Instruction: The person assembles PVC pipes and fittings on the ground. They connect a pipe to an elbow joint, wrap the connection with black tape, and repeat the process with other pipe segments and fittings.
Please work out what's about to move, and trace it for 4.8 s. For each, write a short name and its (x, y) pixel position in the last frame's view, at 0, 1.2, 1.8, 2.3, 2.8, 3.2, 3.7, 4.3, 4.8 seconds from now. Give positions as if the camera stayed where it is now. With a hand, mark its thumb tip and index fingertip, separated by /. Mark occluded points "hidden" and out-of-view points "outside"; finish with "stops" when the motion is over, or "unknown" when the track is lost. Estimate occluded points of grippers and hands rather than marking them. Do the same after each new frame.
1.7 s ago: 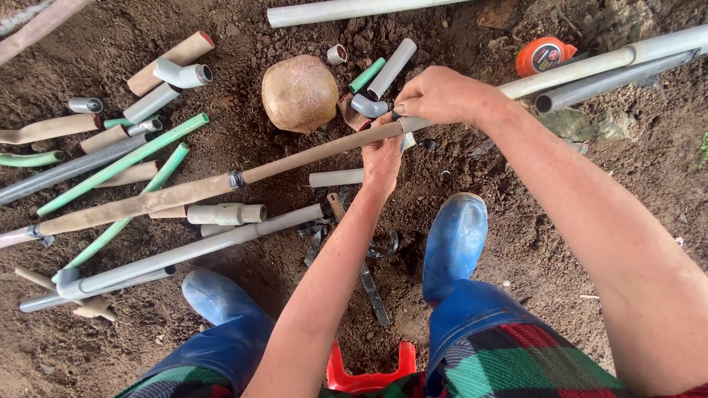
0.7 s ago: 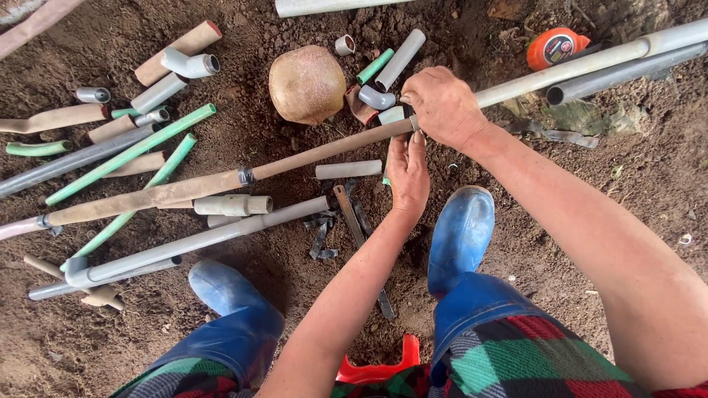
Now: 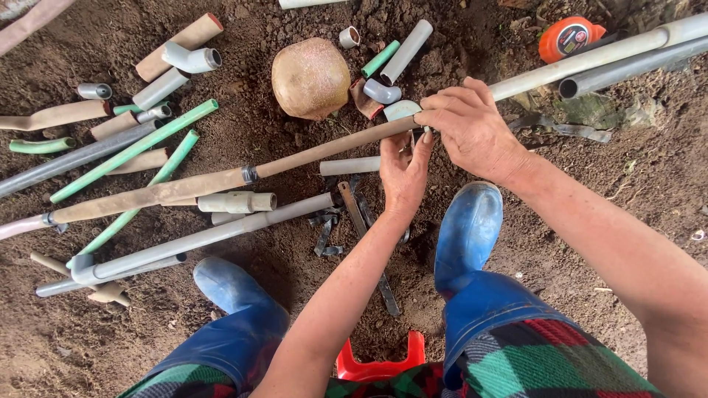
roll of black tape: (419, 137) (436, 88) (419, 41) (411, 68) (420, 131) (409, 132) (413, 158) (416, 57) (400, 61)
left hand: (430, 133)/(409, 129) (449, 117)/(446, 107) (435, 53)/(429, 40) (424, 58)/(417, 70) (404, 159)/(396, 168) (430, 130)/(408, 114) (428, 170)/(416, 172) (431, 71)/(428, 84) (404, 38)/(402, 59)
right hand: (434, 122)/(417, 121) (438, 116)/(419, 120) (426, 118)/(432, 117) (425, 125)/(418, 107) (423, 130)/(410, 116) (431, 125)/(415, 117) (426, 126)/(415, 119) (447, 110)/(430, 122) (436, 117)/(411, 97)

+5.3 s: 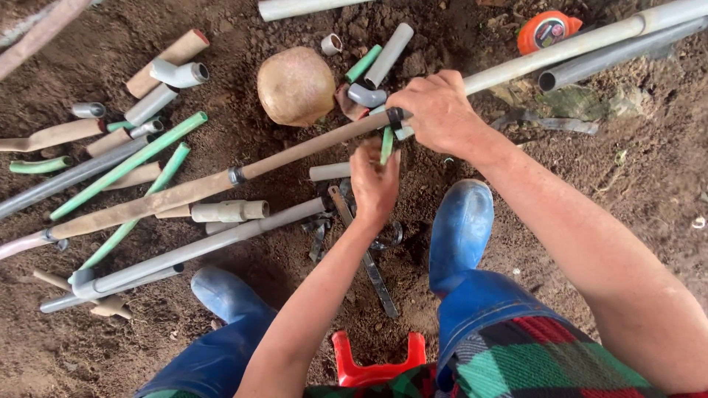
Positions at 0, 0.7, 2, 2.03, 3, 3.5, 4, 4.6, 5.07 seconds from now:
roll of black tape: (386, 155) (402, 132) (391, 59) (392, 61) (386, 129) (398, 132) (396, 138) (405, 151) (401, 159)
left hand: (393, 151)/(380, 141) (414, 143)/(407, 148) (390, 41)/(391, 54) (389, 43)/(390, 58) (402, 121)/(391, 101) (409, 143)/(387, 116) (409, 137)/(406, 121) (393, 128)/(398, 147) (396, 132)/(402, 148)
right hand: (405, 119)/(389, 111) (412, 109)/(394, 112) (408, 104)/(401, 90) (407, 104)/(399, 93) (419, 112)/(398, 107) (402, 121)/(393, 116) (400, 128)/(384, 112) (404, 112)/(402, 113) (401, 113)/(407, 110)

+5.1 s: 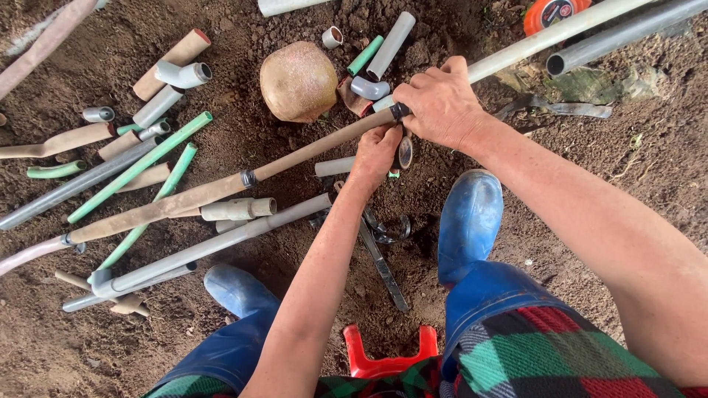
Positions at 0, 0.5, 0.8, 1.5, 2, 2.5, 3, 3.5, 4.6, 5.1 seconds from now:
roll of black tape: (405, 153) (404, 155) (405, 160) (389, 162) (385, 152) (401, 160) (420, 168) (498, 138) (520, 150) (521, 149)
left hand: (399, 125)/(405, 141) (400, 131)/(410, 137) (401, 133)/(411, 140) (377, 139)/(388, 142) (366, 133)/(377, 129) (392, 142)/(392, 147) (412, 146)/(415, 145) (400, 152)/(401, 150) (412, 152)/(409, 151) (413, 156)/(413, 151)
right hand: (404, 106)/(409, 103) (404, 114)/(410, 102) (403, 116)/(409, 101) (417, 108)/(406, 96) (429, 92)/(412, 91) (410, 107)/(409, 102) (421, 136)/(420, 133) (518, 119)/(512, 114) (539, 136)/(541, 127) (551, 117)/(562, 101)

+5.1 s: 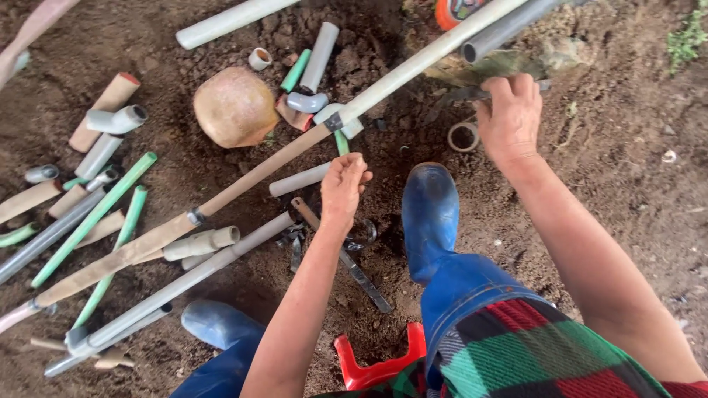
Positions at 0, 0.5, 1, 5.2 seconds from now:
long joined pipe and hose assembly: (333, 123) (333, 123) (339, 123) (272, 308)
dark rubber strip: (476, 93) (568, 44) (678, 23) hidden
left hand: (360, 162)/(360, 157) (356, 160)/(357, 155) (264, 158)/(295, 153) outside
right hand: (483, 102)/(489, 86) (609, 49)/(616, 37) (649, 57)/(648, 52) unknown

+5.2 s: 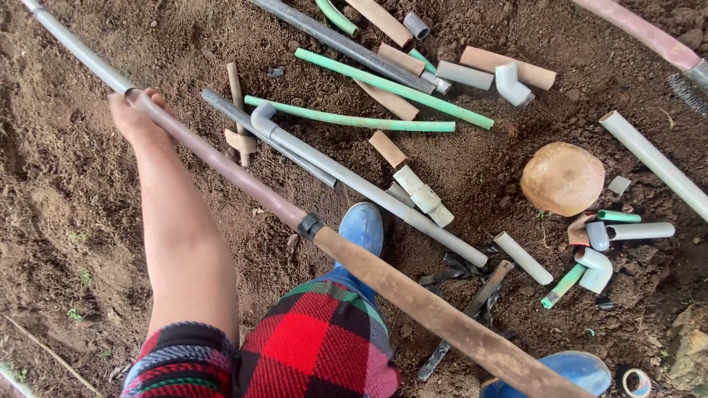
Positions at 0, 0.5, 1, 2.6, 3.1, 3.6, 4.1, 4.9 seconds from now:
long joined pipe and hose assembly: (387, 282) (416, 284) (516, 232) (486, 175) (454, 172) (309, 127) (341, 134) (410, 162)
left hand: (118, 93)/(138, 89) outside/(12, 65) (102, 27)/(121, 34) unknown

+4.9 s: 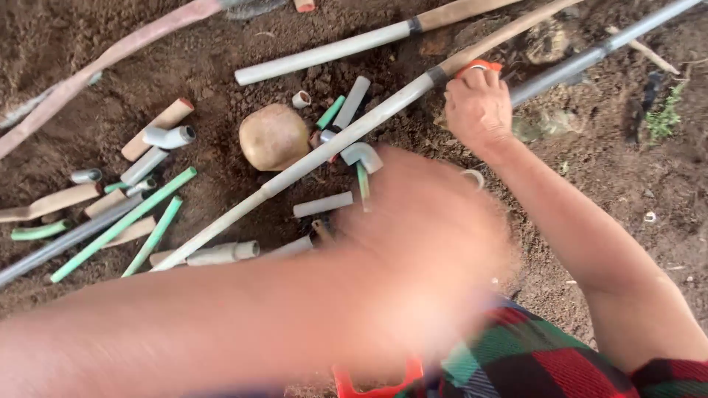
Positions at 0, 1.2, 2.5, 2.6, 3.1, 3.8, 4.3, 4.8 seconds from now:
long joined pipe and hose assembly: (160, 266) (160, 266) (160, 266) (160, 266) (134, 286) (102, 302) (93, 287) (99, 274)
left hand: (360, 232)/(356, 218) (266, 88)/(253, 74) (242, 167)/(242, 137) (212, 199)/(209, 167) (215, 255)/(209, 234) (248, 221)/(232, 216) (263, 210)/(249, 204) (280, 191)/(262, 180)
right hand: (449, 96)/(452, 100) (452, 95)/(455, 97) (452, 99)/(456, 98) (454, 97)/(460, 98) (442, 81)/(439, 71) (375, 126)/(366, 116) (398, 103)/(401, 108) (371, 124)/(377, 119)

